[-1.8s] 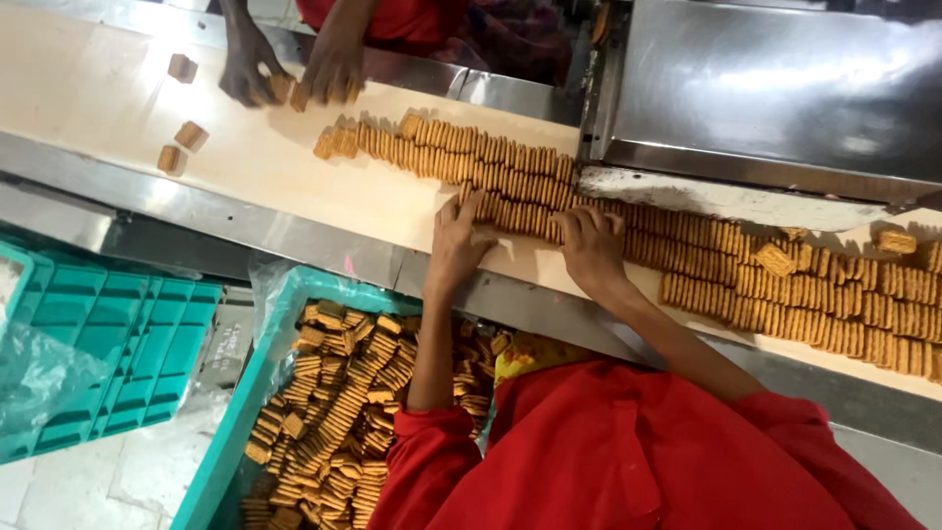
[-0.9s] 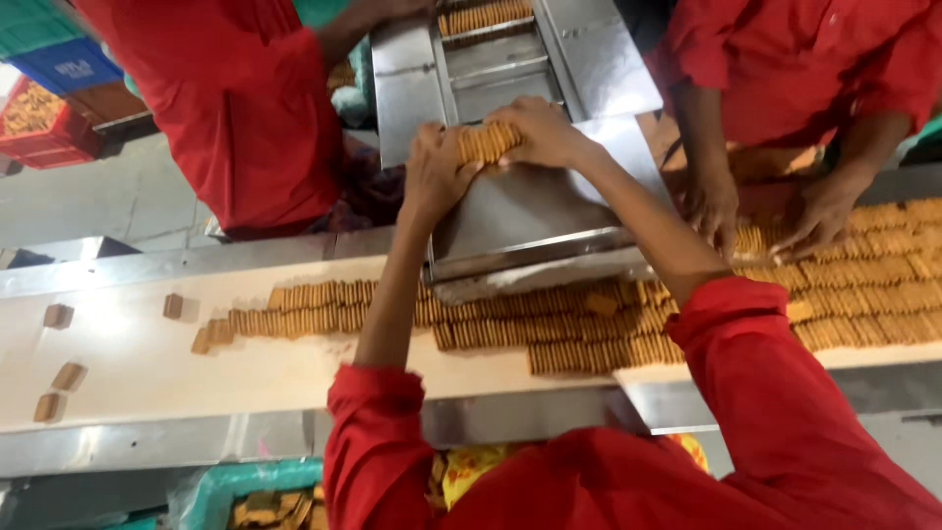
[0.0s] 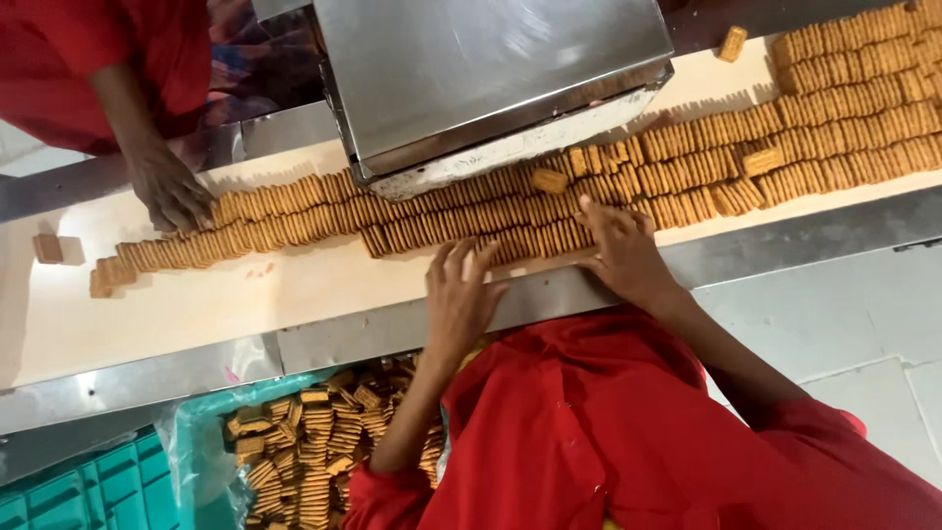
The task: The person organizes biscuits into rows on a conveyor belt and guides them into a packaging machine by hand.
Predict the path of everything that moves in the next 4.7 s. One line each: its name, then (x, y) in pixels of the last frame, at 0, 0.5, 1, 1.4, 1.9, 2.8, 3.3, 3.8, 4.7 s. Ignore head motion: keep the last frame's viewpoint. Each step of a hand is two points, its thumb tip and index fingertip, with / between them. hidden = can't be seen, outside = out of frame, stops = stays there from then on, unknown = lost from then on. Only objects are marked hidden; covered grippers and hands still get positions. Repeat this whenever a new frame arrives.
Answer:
stack of biscuits: (539, 241) (528, 261) (511, 191) outside hidden hidden hidden hidden hidden
stack of biscuits: (412, 233) (412, 233) (412, 233) (412, 233) (412, 233) (343, 267) outside hidden hidden
stack of biscuits: hidden (571, 238) (571, 238) (571, 238) (571, 238) (571, 238) (571, 238) (571, 238) (502, 248)
left hand: (507, 285)/(493, 240) (512, 295)/(494, 248) (489, 212)/(478, 168) outside (366, 196)/(334, 152) (373, 276)/(346, 239) (384, 36)/outside (398, 147)/(398, 109) (494, 273)/(473, 231)
right hand: (574, 257)/(581, 203) (560, 265)/(550, 234) (536, 213)/(513, 163) outside (532, 177)/(523, 129) (392, 259)/(374, 220) (455, 12)/outside (554, 118)/(551, 66) (521, 271)/(511, 221)

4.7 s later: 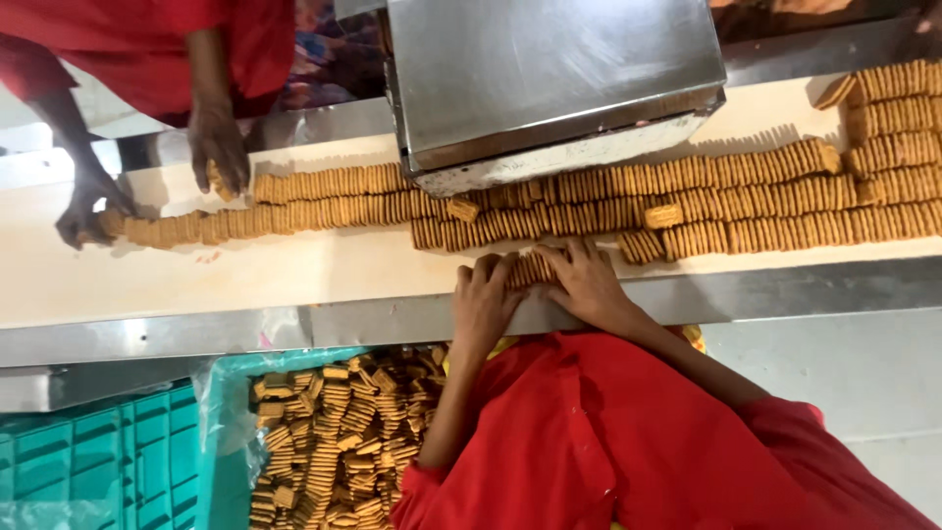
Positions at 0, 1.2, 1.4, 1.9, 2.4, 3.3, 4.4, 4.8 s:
stack of biscuits: (462, 231) (462, 231) (462, 231) (413, 276) (498, 24) hidden hidden hidden
stack of biscuits: (677, 241) (677, 241) (677, 241) (677, 241) (677, 241) (677, 241) (581, 261) (549, 99)
left hand: (519, 294)/(502, 252) (440, 212)/(427, 176) (400, 265)/(382, 232) (429, 293)/(401, 255) (497, 61)/(470, 7) (502, 180)/(469, 137) (552, 293)/(540, 249) (552, 142)/(522, 88)
right hand: (546, 294)/(539, 245) (542, 226)/(524, 177) (502, 263)/(491, 233) (450, 286)/(434, 248) (523, 57)/outside (600, 46)/(594, 7) (614, 291)/(603, 240) (580, 133)/(566, 75)

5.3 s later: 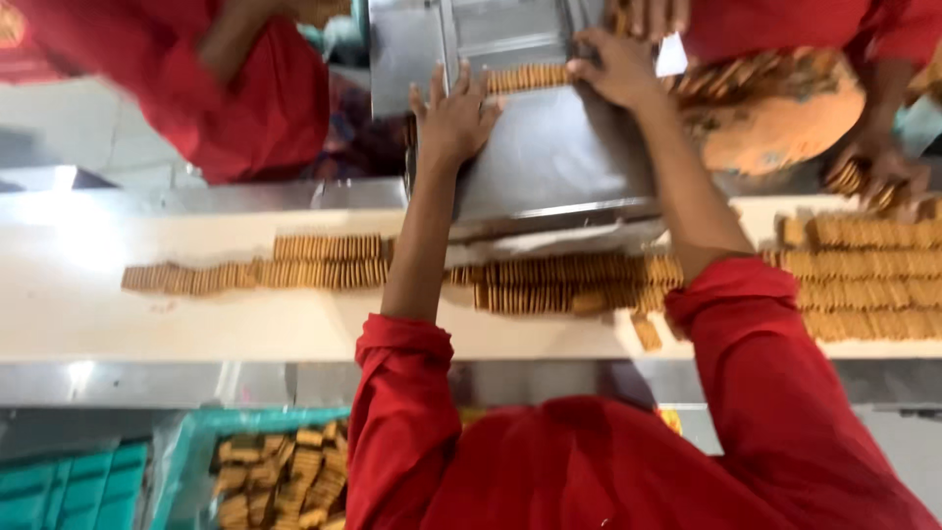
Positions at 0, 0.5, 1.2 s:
stack of biscuits: (523, 297) (523, 297) (521, 318)
left hand: (499, 108)/(484, 72) (473, 327)/(456, 294) (510, 334)/(501, 294)
right hand: (570, 55)/(580, 35) (562, 342)/(560, 306) (527, 335)/(523, 293)

